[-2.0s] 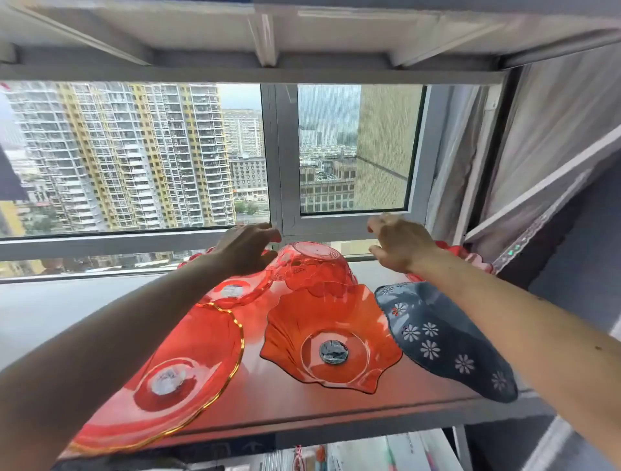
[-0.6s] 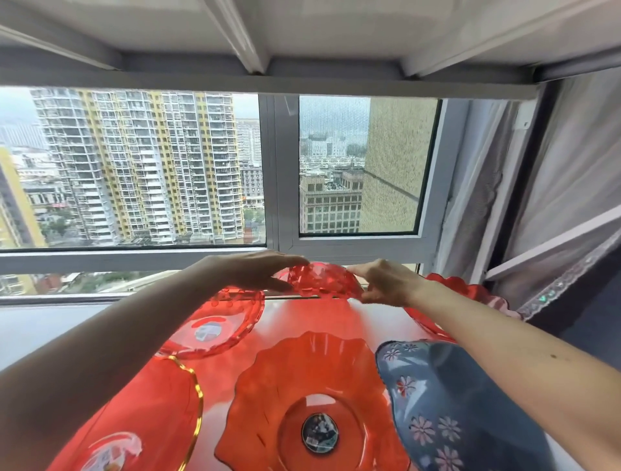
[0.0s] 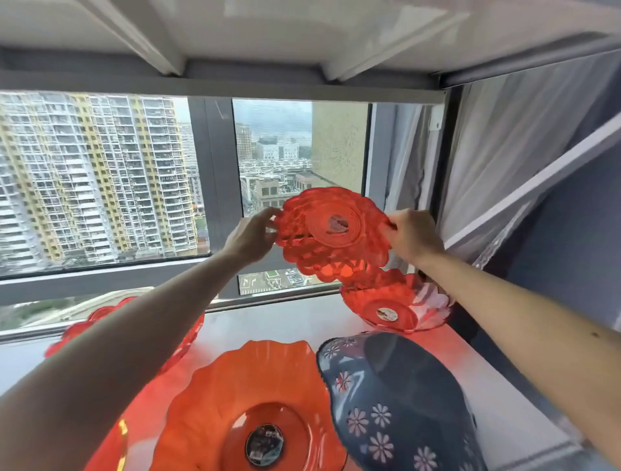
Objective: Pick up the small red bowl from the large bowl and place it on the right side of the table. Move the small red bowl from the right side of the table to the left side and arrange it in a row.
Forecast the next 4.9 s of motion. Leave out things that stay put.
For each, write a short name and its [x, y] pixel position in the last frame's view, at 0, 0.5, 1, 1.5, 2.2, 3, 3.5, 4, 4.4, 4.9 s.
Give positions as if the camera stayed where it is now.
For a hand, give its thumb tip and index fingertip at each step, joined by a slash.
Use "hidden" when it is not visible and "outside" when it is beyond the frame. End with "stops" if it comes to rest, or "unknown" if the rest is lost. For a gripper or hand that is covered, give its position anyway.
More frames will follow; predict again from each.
small red scalloped bowl: [333, 233] [392, 283] [382, 297] [342, 300] stops
small red scalloped bowl: [395, 302] [395, 302] [395, 302] [395, 302] [395, 302] [395, 302] [395, 302] [395, 302] [395, 302] [340, 311]
red dimpled scalloped bowl: [126, 335] [126, 335] [126, 335] [126, 335] [113, 350] [118, 294] [98, 392] [88, 395] [144, 323] [228, 282]
gold-rimmed red dish: [110, 450] [110, 450] [110, 450] [110, 450] [110, 450] [71, 437] [74, 435] [76, 426] [137, 344] [227, 296]
left hand: [280, 234]/[283, 215] [347, 286]/[347, 257] [340, 300]/[341, 284] [264, 300]/[262, 280] outside outside outside outside [59, 367]/[73, 358] [179, 312]/[181, 307]
right hand: [378, 219]/[393, 239] [445, 292]/[443, 291] [426, 318]/[427, 314] [361, 287]/[370, 275] [125, 361]/[155, 351] [176, 317]/[175, 308] [159, 362]/[158, 342] [158, 352]/[175, 343] [263, 306]/[277, 303] [367, 288]/[403, 281]

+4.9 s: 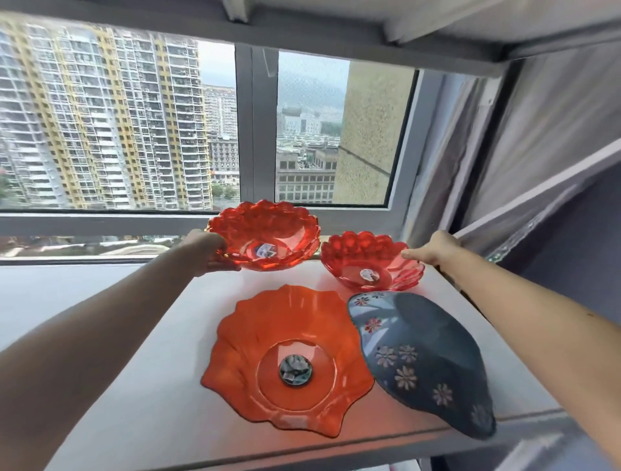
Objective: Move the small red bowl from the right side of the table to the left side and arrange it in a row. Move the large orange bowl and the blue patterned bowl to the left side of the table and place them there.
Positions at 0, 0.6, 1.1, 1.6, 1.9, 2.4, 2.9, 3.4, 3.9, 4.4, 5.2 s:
small red scalloped bowl: [371, 262] [371, 259] [309, 229] [134, 238] [27, 253] outside outside outside outside stops
small red scalloped bowl: [371, 269] [371, 266] [309, 235] [135, 247] [28, 262] outside outside outside outside stops
red dimpled scalloped bowl: [265, 234] [271, 232] [188, 220] outside outside outside outside outside outside stops
gold-rimmed red dish: [265, 246] [271, 243] [189, 233] outside outside outside outside outside outside stops
left hand: [222, 254]/[223, 250] [231, 252]/[233, 246] [136, 251]/[140, 246] outside outside outside outside outside outside outside [223, 322]/[224, 308]
right hand: [397, 253]/[431, 252] [416, 276]/[408, 271] [356, 241]/[351, 237] [187, 251]/[178, 250] [79, 265]/[63, 268] outside outside outside outside outside/[34, 310] [414, 417]/[435, 397]

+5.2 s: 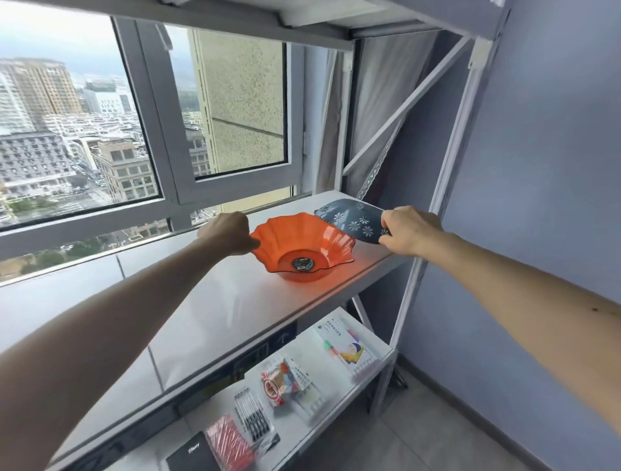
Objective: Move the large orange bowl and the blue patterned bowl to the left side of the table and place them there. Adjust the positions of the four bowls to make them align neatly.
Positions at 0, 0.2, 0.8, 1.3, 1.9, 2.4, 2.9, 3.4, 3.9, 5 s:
large orange bowl: [302, 247] [302, 247] [306, 245] [290, 241] [284, 241] [168, 268] outside hidden hidden hidden
blue flower-patterned bowl: [353, 219] [353, 219] [353, 206] [375, 195] [360, 221] [277, 209] outside outside outside outside
left hand: [254, 243]/[244, 239] [262, 239]/[246, 231] [260, 254]/[259, 259] [239, 252]/[242, 253] [244, 266]/[245, 264] [103, 318]/[112, 308] unknown
right hand: [384, 234]/[387, 225] [374, 246]/[384, 214] [365, 219]/[372, 197] [415, 174]/[415, 185] [398, 224]/[387, 219] [315, 210]/[313, 216] [83, 282]/[73, 297] outside outside outside

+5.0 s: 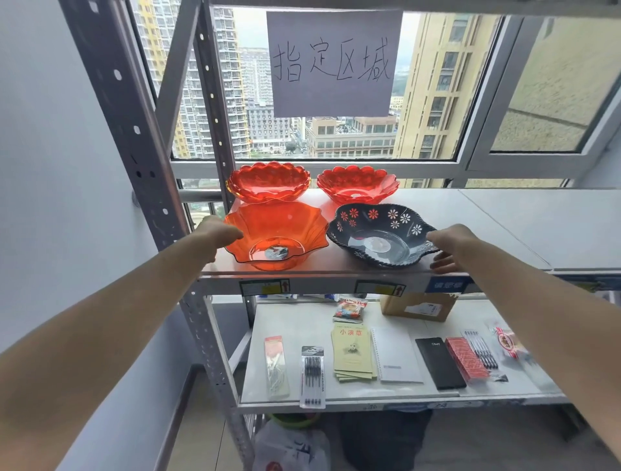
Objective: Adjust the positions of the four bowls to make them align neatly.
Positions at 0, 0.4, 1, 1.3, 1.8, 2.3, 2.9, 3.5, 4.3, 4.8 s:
left hand: [244, 236]/[231, 233] [269, 201]/[242, 188] [337, 183]/[327, 189] [338, 189]/[327, 193] [333, 191]/[328, 192] [331, 189]/[328, 192] [258, 167]/[247, 170] [240, 185]/[236, 185] [247, 177]/[237, 179] [246, 206]/[232, 210]
right hand: [429, 242]/[434, 249] [418, 185]/[435, 194] [399, 169]/[411, 180] [394, 178]/[400, 185] [389, 187]/[397, 186] [392, 177]/[400, 180] [316, 164]/[322, 164] [312, 173]/[312, 176] [310, 166]/[316, 172] [303, 196]/[316, 198]

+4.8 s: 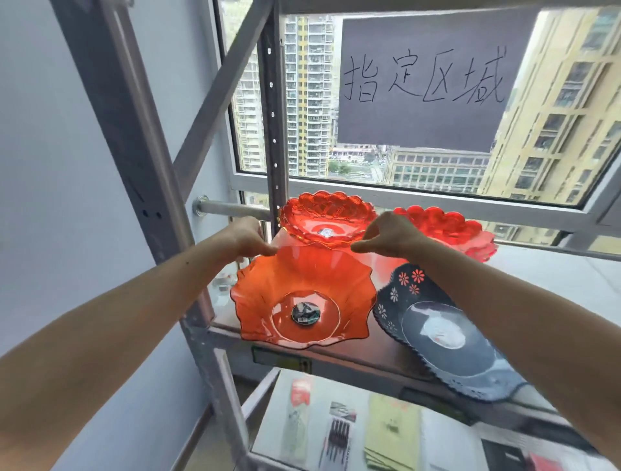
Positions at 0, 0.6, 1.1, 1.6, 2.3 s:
blue flower-patterned bowl: [441, 332] [441, 332] [441, 332] [441, 332] [448, 320]
left hand: [278, 250]/[262, 253] [270, 258]/[270, 254] [282, 247]/[279, 242] [392, 280]/[382, 260] [402, 286]/[398, 271]
right hand: [351, 247]/[369, 250] [358, 280]/[374, 279] [360, 274]/[383, 278] [508, 319]/[536, 310] [528, 340]/[539, 345]

